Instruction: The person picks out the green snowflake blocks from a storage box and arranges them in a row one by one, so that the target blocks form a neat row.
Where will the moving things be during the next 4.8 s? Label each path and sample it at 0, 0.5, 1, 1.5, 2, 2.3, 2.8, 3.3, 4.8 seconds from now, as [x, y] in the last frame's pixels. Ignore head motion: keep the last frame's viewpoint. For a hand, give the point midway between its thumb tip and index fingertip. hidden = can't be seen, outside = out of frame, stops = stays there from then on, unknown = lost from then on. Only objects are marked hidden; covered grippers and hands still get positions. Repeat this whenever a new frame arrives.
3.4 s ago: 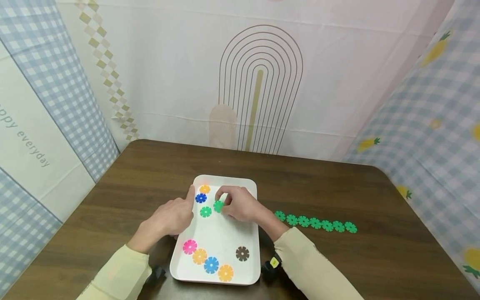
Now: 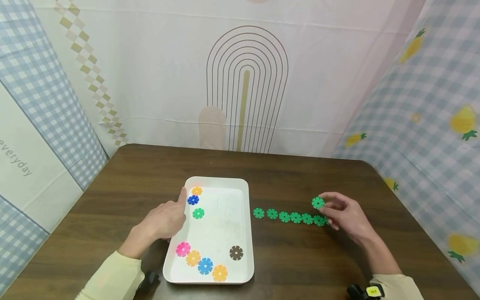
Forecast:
green snowflake block: [317, 203] [333, 203] [344, 208] [351, 213] stops
right hand: [320, 203] [336, 203] [346, 206] [352, 212] [356, 217] [357, 218] [357, 219] [350, 200] [212, 202]

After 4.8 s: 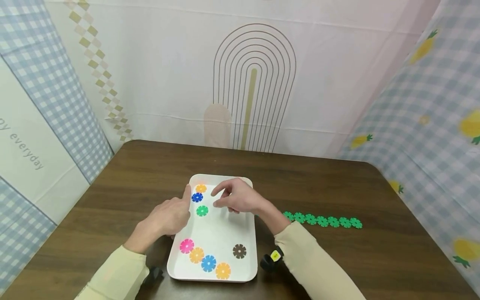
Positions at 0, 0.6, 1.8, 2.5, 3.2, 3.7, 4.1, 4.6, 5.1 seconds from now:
green snowflake block: [202, 211] [202, 211] [201, 209] [211, 203] [250, 187] [291, 193] [317, 194] [333, 197] [346, 198]
right hand: [216, 200] [210, 205] [203, 209] [212, 203] [252, 188] [293, 191] [318, 195] [335, 196] [348, 197]

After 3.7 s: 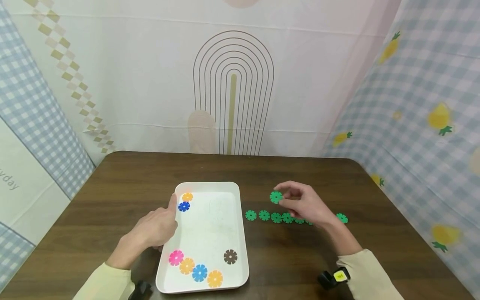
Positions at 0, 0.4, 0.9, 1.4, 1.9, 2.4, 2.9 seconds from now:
green snowflake block: [276, 197] [302, 198] [318, 199] [330, 200] [350, 203] [353, 212] [353, 216]
right hand: [278, 196] [304, 198] [320, 199] [333, 198] [350, 202] [355, 211] [356, 214]

